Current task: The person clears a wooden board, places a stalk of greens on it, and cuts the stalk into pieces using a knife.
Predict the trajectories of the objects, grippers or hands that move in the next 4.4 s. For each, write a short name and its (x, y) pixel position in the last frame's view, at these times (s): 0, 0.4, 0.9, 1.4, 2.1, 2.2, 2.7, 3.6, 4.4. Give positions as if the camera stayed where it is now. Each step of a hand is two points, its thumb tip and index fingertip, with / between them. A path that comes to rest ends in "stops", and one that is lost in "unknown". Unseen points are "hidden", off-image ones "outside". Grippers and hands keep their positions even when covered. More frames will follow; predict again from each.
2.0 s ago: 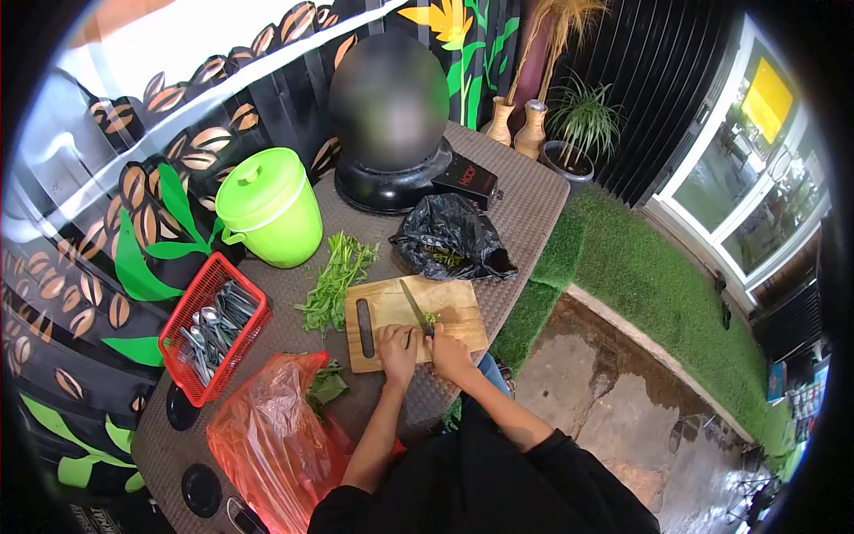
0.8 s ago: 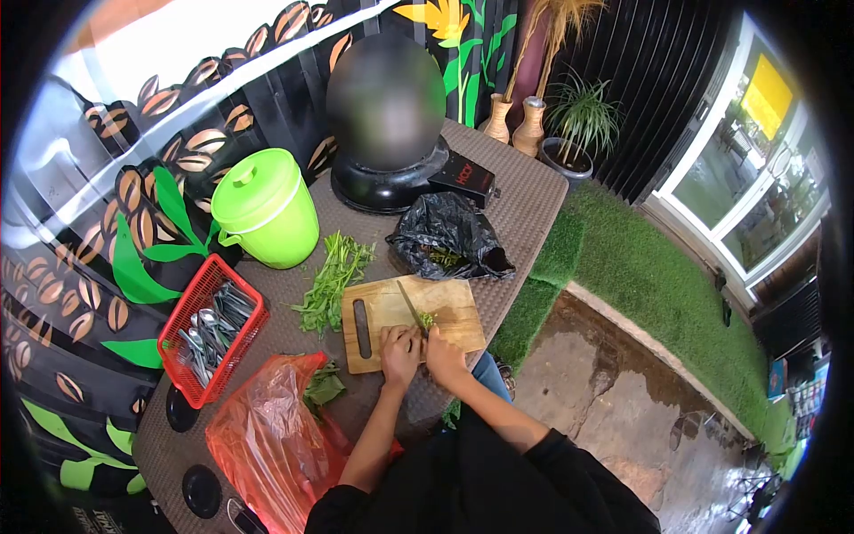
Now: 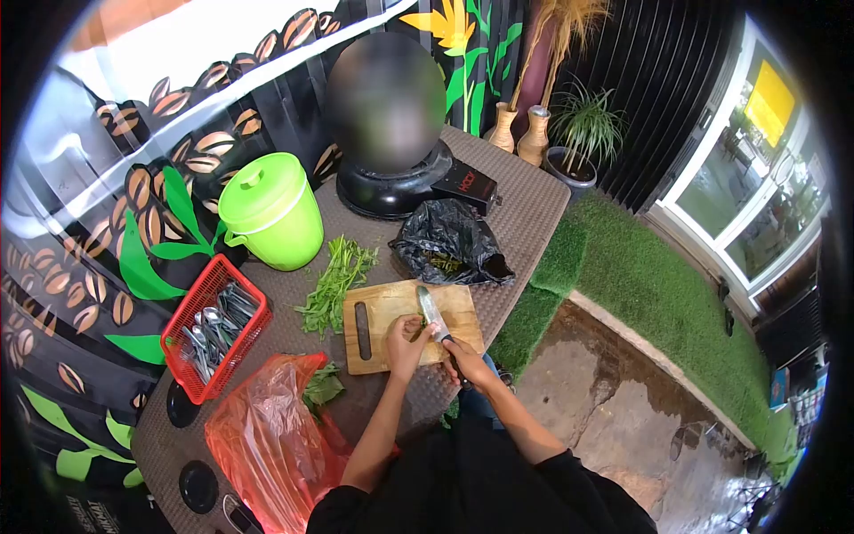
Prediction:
kitchen knife with black handle: (438, 324) (441, 328) (446, 329) (434, 332) (436, 346) (434, 344) (439, 341) (435, 348) (414, 351)
left hand: (429, 320)/(419, 316) (420, 315)/(416, 309) (431, 324)/(423, 315) (425, 324)/(397, 300) (435, 322)/(409, 294) (436, 338)/(417, 310) (429, 330)/(400, 304) (436, 330)/(397, 299) (370, 297)/(366, 291)
right hand: (447, 338)/(441, 346) (452, 339)/(447, 350) (456, 336)/(449, 347) (450, 356)/(457, 345) (453, 366)/(457, 350) (455, 366)/(460, 352) (460, 369)/(465, 353) (454, 373)/(460, 356) (430, 372)/(436, 363)

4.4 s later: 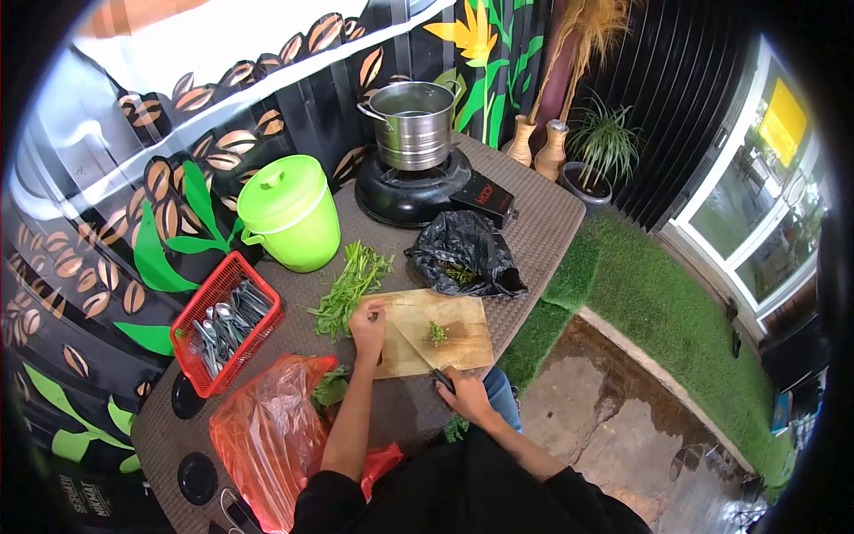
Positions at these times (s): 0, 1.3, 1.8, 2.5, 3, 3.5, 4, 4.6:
kitchen knife with black handle: (424, 359) (460, 330) (469, 298) (486, 280) (487, 265) (455, 241) (477, 262) (467, 303)
long green stalk: (372, 302) (403, 297) (437, 308) (450, 309) (457, 320) (439, 294) (442, 295) (443, 314)
left hand: (384, 304)/(380, 298) (398, 294)/(400, 290) (433, 310)/(438, 306) (447, 308)/(451, 304) (454, 311)/(457, 307) (437, 289)/(439, 289) (433, 288)/(433, 289) (434, 302)/(432, 293)
right hand: (439, 381)/(446, 373) (467, 356)/(469, 351) (458, 332)/(464, 326) (461, 317)/(461, 318) (475, 301)/(474, 305) (465, 264)/(467, 263) (468, 295)/(466, 302) (469, 336)/(466, 346)

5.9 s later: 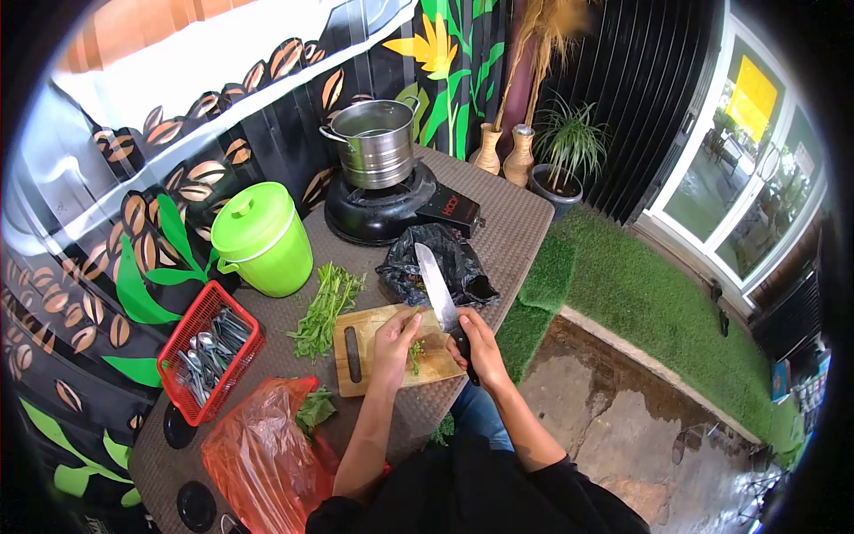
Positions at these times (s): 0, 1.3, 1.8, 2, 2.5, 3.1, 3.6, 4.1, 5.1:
long green stalk: (416, 314) (406, 302) (421, 313) (421, 319) (418, 325) (419, 326) (417, 331) stops
left hand: (419, 315)/(422, 308) (407, 288)/(414, 292) (425, 312)/(429, 299) (426, 319)/(431, 310) (426, 326)/(426, 311) (428, 328)/(429, 313) (429, 330)/(430, 318) stops
right hand: (465, 313)/(449, 316) (458, 318)/(457, 315) (471, 316)/(460, 319) (472, 315)/(453, 322) (464, 321)/(451, 339) (466, 324)/(456, 344) (465, 326)/(448, 338) (467, 328)/(454, 344) (466, 332)/(445, 333)

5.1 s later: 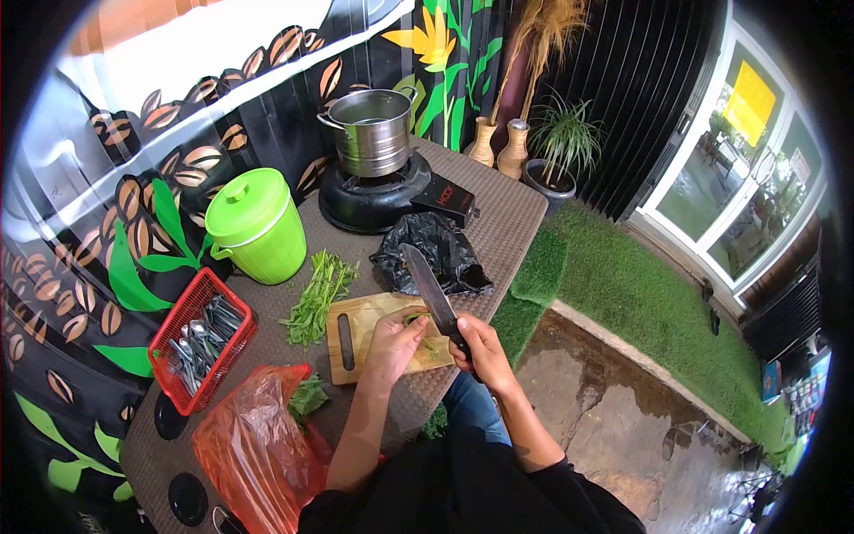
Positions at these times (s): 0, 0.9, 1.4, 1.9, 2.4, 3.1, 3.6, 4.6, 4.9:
kitchen knife with black handle: (439, 307) (432, 304) (440, 305) (437, 305) (451, 298) (442, 306) (446, 304) (451, 307) (458, 298)
long green stalk: (414, 319) (428, 324) (435, 321) (434, 324) (443, 316) (439, 323) (440, 323) (443, 323) (450, 315)
left hand: (424, 317)/(427, 305) (440, 326)/(447, 315) (431, 321)/(428, 307) (439, 321)/(431, 302) (440, 319)/(444, 311) (441, 322)/(443, 316) (438, 323)/(428, 303) (433, 328)/(431, 310) (444, 316)/(445, 305)
right hand: (463, 316)/(442, 317) (457, 318)/(440, 321) (466, 314)/(459, 343) (462, 315)/(450, 336) (475, 313)/(461, 330) (467, 313)/(448, 310) (472, 316)/(465, 339) (473, 317)/(462, 335) (480, 311)/(464, 318)

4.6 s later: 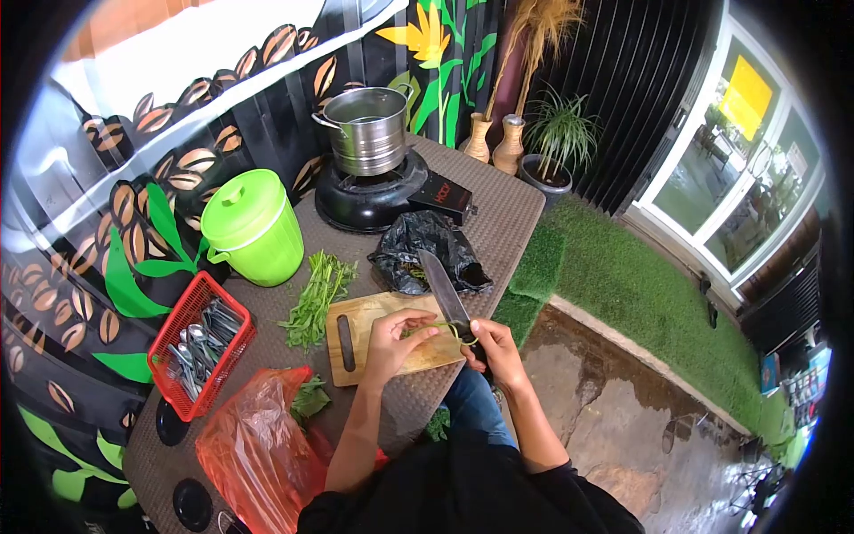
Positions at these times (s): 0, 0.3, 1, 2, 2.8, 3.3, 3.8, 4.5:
kitchen knife with black handle: (452, 308) (459, 299) (482, 295) (470, 296) (469, 295) (451, 293) (458, 290) (461, 285)
long green stalk: (444, 324) (451, 316) (489, 310) (477, 311) (475, 311) (467, 308) stops
left hand: (435, 329)/(432, 311) (445, 318)/(447, 306) (478, 310)/(477, 301) (464, 309)/(456, 294) (459, 309)/(450, 293) (451, 305)/(443, 291) stops
right hand: (475, 317)/(464, 336) (482, 311)/(466, 319) (504, 306)/(491, 301) (492, 306)/(477, 300) (492, 305)/(476, 304) (474, 300)/(463, 299) (478, 299)/(471, 300) (483, 293)/(473, 309)

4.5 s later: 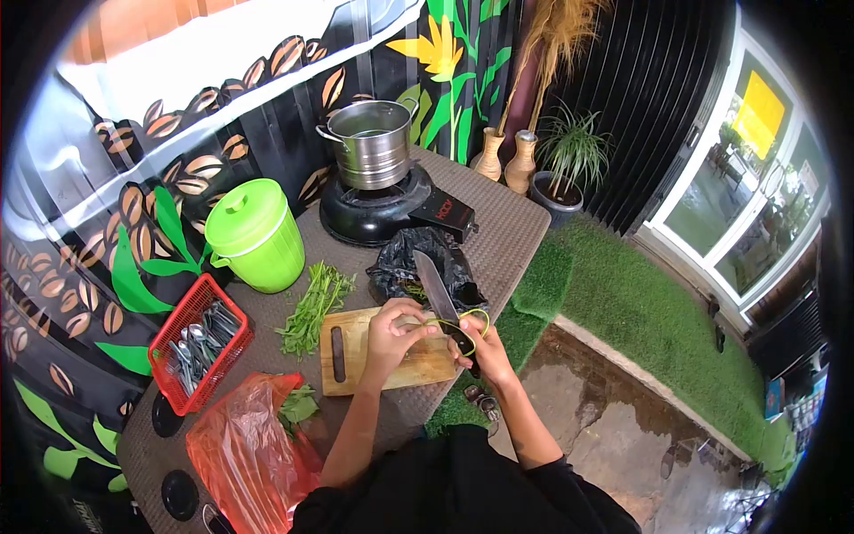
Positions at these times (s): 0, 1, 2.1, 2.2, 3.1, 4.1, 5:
kitchen knife with black handle: (444, 307) (448, 304) (440, 310) (439, 311) (419, 315) (402, 338) (406, 367)
long green stalk: (452, 324) (455, 321) (453, 324) (453, 324) (432, 334) (420, 340) hidden
left hand: (432, 326)/(425, 315) (431, 320)/(429, 314) (434, 321)/(433, 315) (434, 322)/(434, 317) (397, 329)/(399, 321) (347, 333)/(342, 328) (392, 355)/(397, 349)
right hand: (466, 317)/(456, 332) (468, 315)/(459, 329) (459, 317)/(446, 314) (458, 317)/(446, 314) (437, 318)/(423, 325) (410, 335)/(407, 344) (397, 372)/(392, 360)

